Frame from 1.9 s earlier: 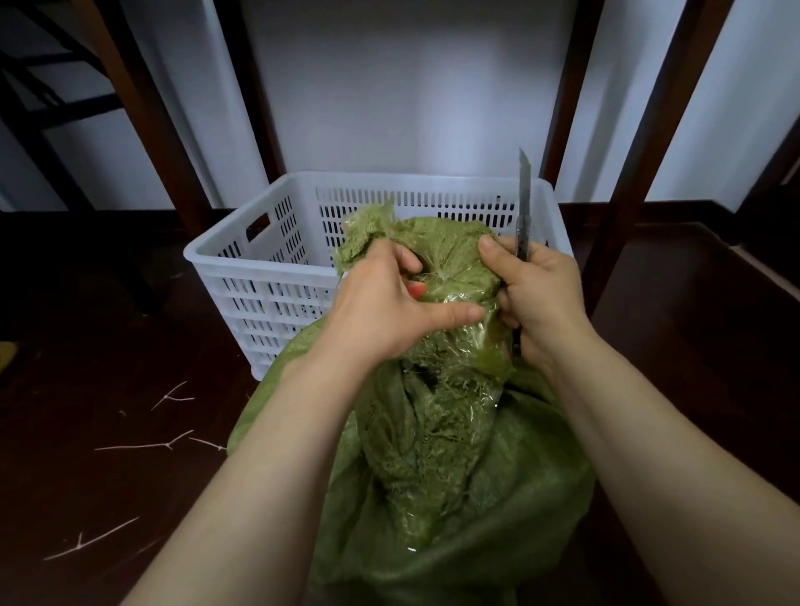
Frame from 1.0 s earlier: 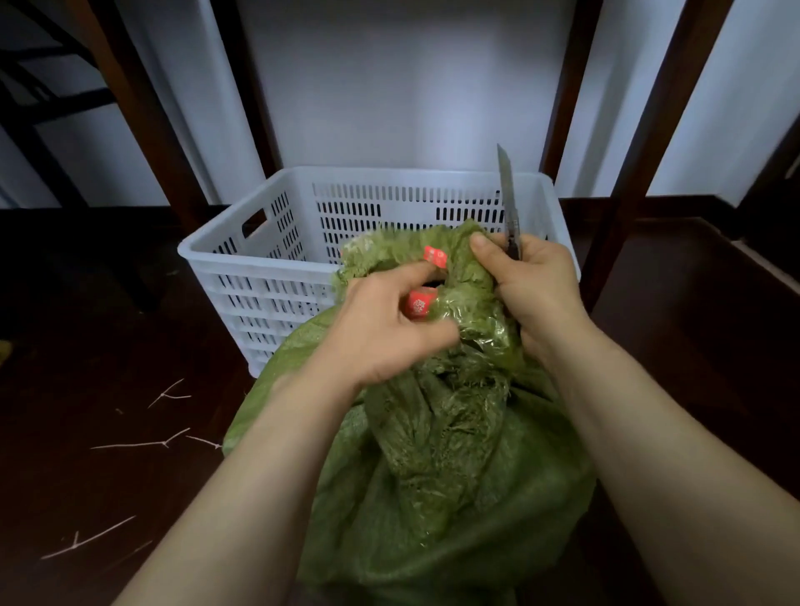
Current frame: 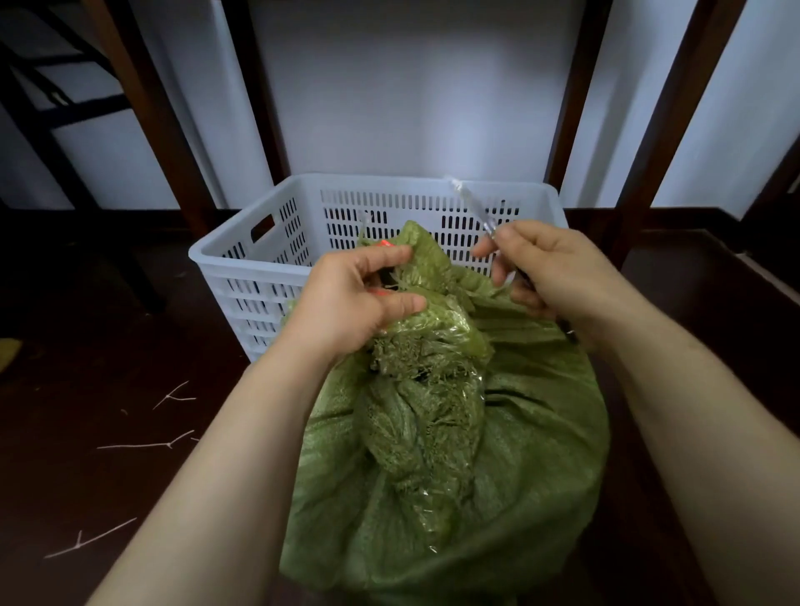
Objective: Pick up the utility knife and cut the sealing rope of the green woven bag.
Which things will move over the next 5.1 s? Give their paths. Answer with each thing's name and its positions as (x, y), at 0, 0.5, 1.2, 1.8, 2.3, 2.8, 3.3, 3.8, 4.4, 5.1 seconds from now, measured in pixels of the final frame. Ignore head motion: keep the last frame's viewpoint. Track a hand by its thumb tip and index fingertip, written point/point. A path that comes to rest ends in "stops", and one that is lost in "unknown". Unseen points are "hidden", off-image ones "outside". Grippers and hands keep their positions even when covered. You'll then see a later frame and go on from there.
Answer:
utility knife: (490, 230) (455, 289) (443, 293) (445, 302) (517, 268) (513, 246) (508, 256) (519, 263) (507, 265) (483, 294)
left hand: (429, 303)/(414, 246) (431, 305)/(409, 236) (396, 303)/(406, 231) (382, 314)/(404, 227) (403, 330)/(431, 225) (486, 297)/(429, 251) (483, 318)/(444, 259) (459, 341)/(451, 303) (452, 279)/(435, 315) (411, 227)/(398, 307)
right hand: (494, 227)/(473, 251) (455, 282)/(447, 295) (434, 291)/(441, 305) (436, 307)/(442, 327) (474, 280)/(475, 280) (467, 253)/(476, 253) (456, 270)/(467, 271) (464, 267)/(487, 275) (482, 233)/(470, 257) (472, 298)/(484, 319)

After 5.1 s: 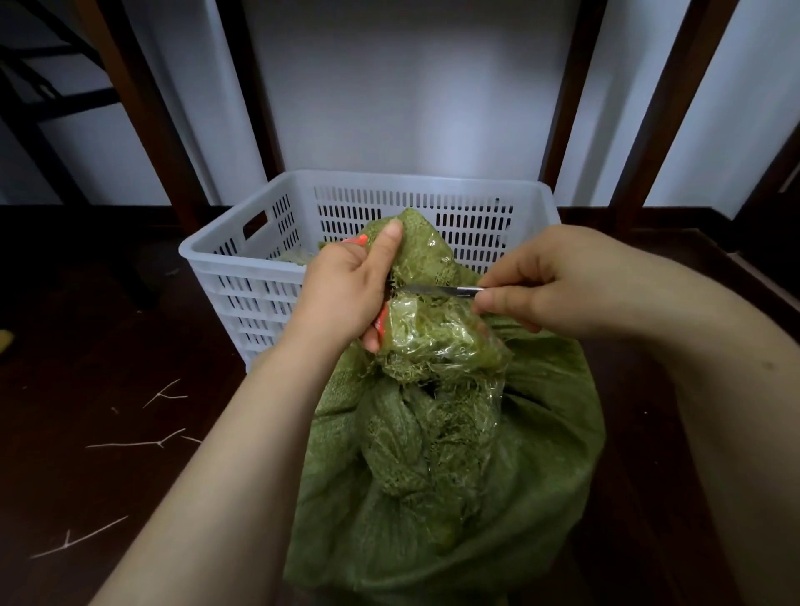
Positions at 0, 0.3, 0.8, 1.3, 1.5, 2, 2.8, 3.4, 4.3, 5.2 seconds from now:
utility knife: (472, 291) (454, 296) (440, 311) (440, 319) (455, 319) (480, 289) (495, 272) (511, 296) (513, 275) (467, 295)
green woven bag: (438, 419) (438, 416) (428, 421) (424, 423) (425, 419) (425, 428) (434, 430) (428, 436) (435, 435) (428, 425)
left hand: (401, 224)/(388, 304) (417, 220)/(378, 295) (399, 215)/(361, 281) (364, 224)/(344, 283) (353, 228)/(329, 296) (446, 340)/(414, 321) (473, 341)/(425, 319) (479, 374)/(438, 364) (468, 349)/(452, 351) (393, 268)/(382, 298)
right hand: (462, 295)/(473, 316) (449, 295)/(453, 308) (448, 303)/(472, 313) (450, 317)/(464, 330) (446, 334)/(463, 354) (431, 296)/(453, 305) (443, 282)/(464, 288) (462, 293)/(485, 299) (463, 270)/(484, 280) (418, 317)/(435, 295)

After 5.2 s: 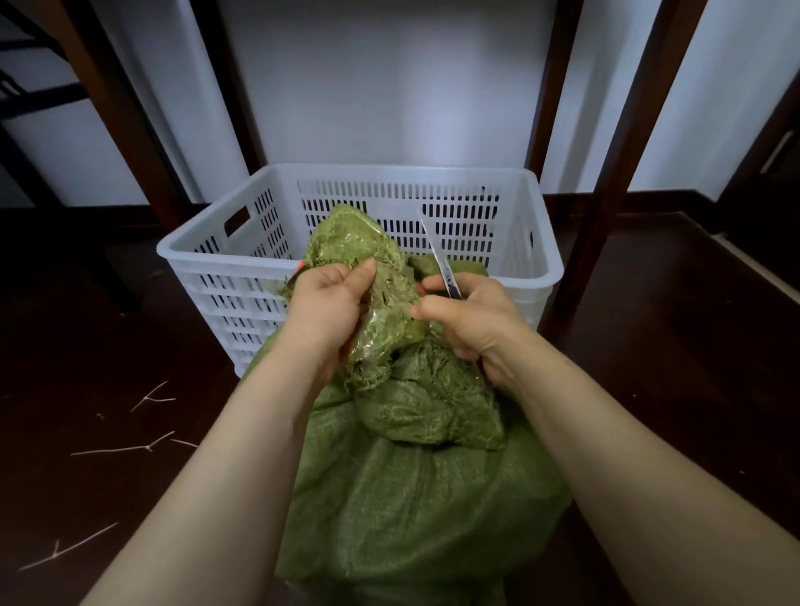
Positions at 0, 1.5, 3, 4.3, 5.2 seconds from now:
utility knife: (451, 285) (432, 309) (493, 296) (484, 258) (514, 264)
left hand: (374, 260)/(362, 291) (372, 255)/(362, 287) (364, 262)/(323, 313) (447, 330)/(421, 309) (447, 313)/(434, 286)
right hand: (401, 310)/(418, 286) (430, 307)/(431, 328) (474, 310)/(486, 333) (421, 275)/(440, 280) (456, 271)/(473, 284)

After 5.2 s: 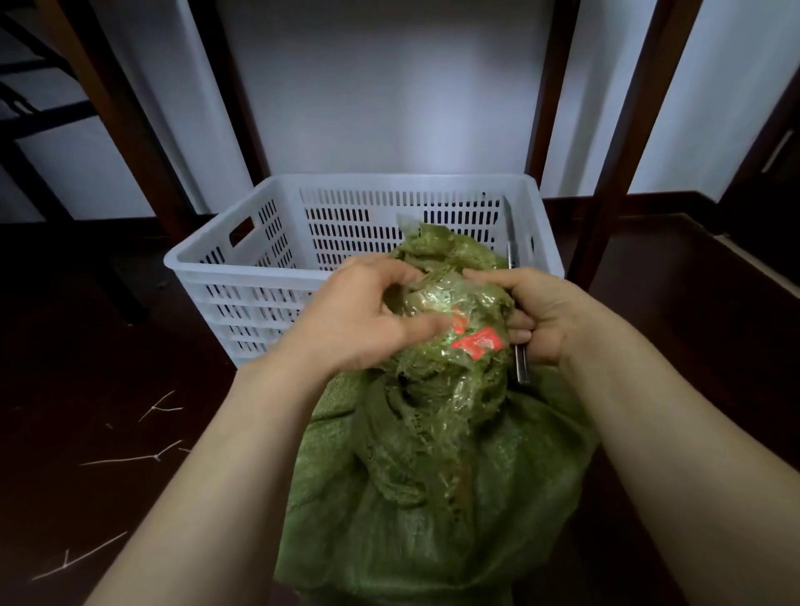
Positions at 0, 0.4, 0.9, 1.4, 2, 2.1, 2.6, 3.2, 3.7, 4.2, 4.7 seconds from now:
utility knife: (514, 269) (535, 216) (511, 251) (542, 238) (546, 259) (549, 258) (499, 246) (488, 276) (499, 263) (549, 257) (496, 271)
left hand: (448, 318)/(436, 292) (419, 310)/(392, 315) (414, 257)/(413, 297) (407, 296)/(393, 268) (360, 276)/(341, 258) (376, 285)/(371, 288) (385, 310)/(393, 292) (410, 286)/(387, 264) (402, 331)/(395, 279) (378, 318)/(379, 271) (421, 313)/(374, 279)
right hand: (457, 277)/(473, 289) (459, 261)/(456, 229) (457, 248)/(458, 253) (493, 234)/(488, 234) (502, 254)/(498, 259) (503, 258)/(501, 257) (441, 253)/(455, 232) (445, 298)/(447, 278) (454, 263)/(462, 282) (508, 242)/(495, 261) (448, 301)/(469, 279)

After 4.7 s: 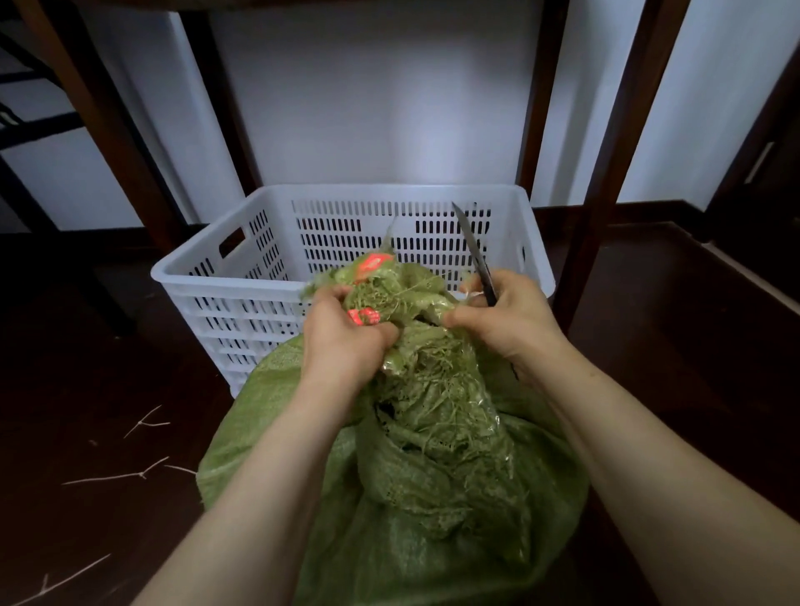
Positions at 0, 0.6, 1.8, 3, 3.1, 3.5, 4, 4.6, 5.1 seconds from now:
utility knife: (486, 285) (476, 287) (497, 305) (467, 276) (445, 297) (426, 338) (401, 331) hidden hidden
green woven bag: (412, 440) (414, 440) (414, 458) (417, 458) (416, 456) (410, 456) (405, 454) stops
left hand: (412, 328)/(364, 293) (455, 300)/(358, 235) (390, 360)/(401, 337) (395, 339)/(358, 333) (399, 337)/(365, 332) (373, 311)/(370, 325) (372, 291)/(365, 306) (365, 286)/(356, 286) (361, 284)/(352, 283)
right hand: (439, 316)/(460, 293) (429, 308)/(432, 305) (447, 330)/(454, 329) (455, 254)/(436, 293) (447, 296)/(436, 325) (419, 333)/(420, 367) (398, 336)/(413, 366) (380, 335)/(394, 368) (372, 348)/(377, 376)

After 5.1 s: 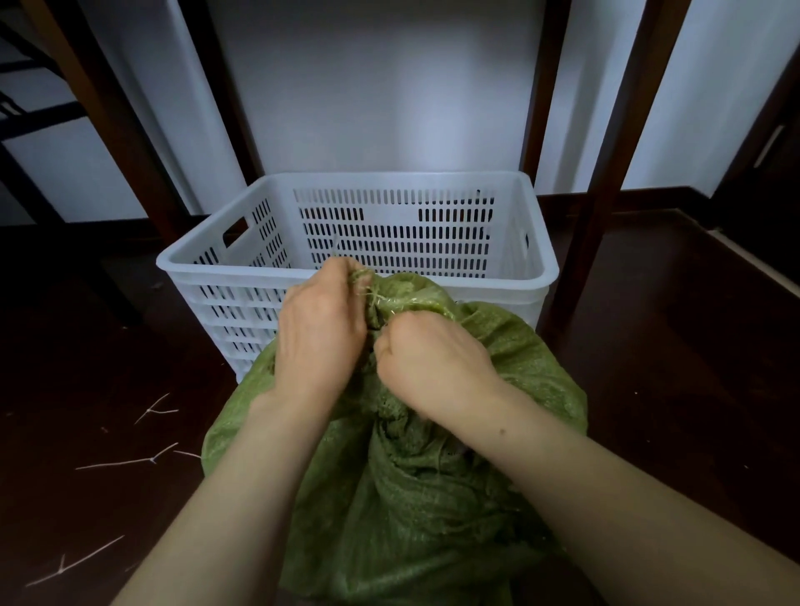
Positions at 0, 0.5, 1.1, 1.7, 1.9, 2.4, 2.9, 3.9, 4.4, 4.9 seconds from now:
utility knife: hidden (471, 267) (469, 276) (481, 272) (489, 282) (463, 306) (405, 305) (388, 317) (389, 320) (469, 325)
left hand: (366, 267)/(357, 267) (398, 283)/(382, 283) (378, 279)/(379, 278) (401, 344)/(386, 322) (407, 342)/(401, 337) (393, 294)/(369, 291) (376, 286)/(374, 285) (355, 290)/(360, 296) (377, 302)/(385, 306) (314, 270)/(305, 276)
right hand: (377, 331)/(383, 358) (405, 289)/(435, 252) (433, 277)/(451, 292) (440, 303)/(450, 300) (450, 310)/(455, 299) (444, 277)/(427, 304) (403, 311)/(416, 349) (387, 336)/(397, 359) (385, 327)/(401, 353) (439, 288)/(426, 315)

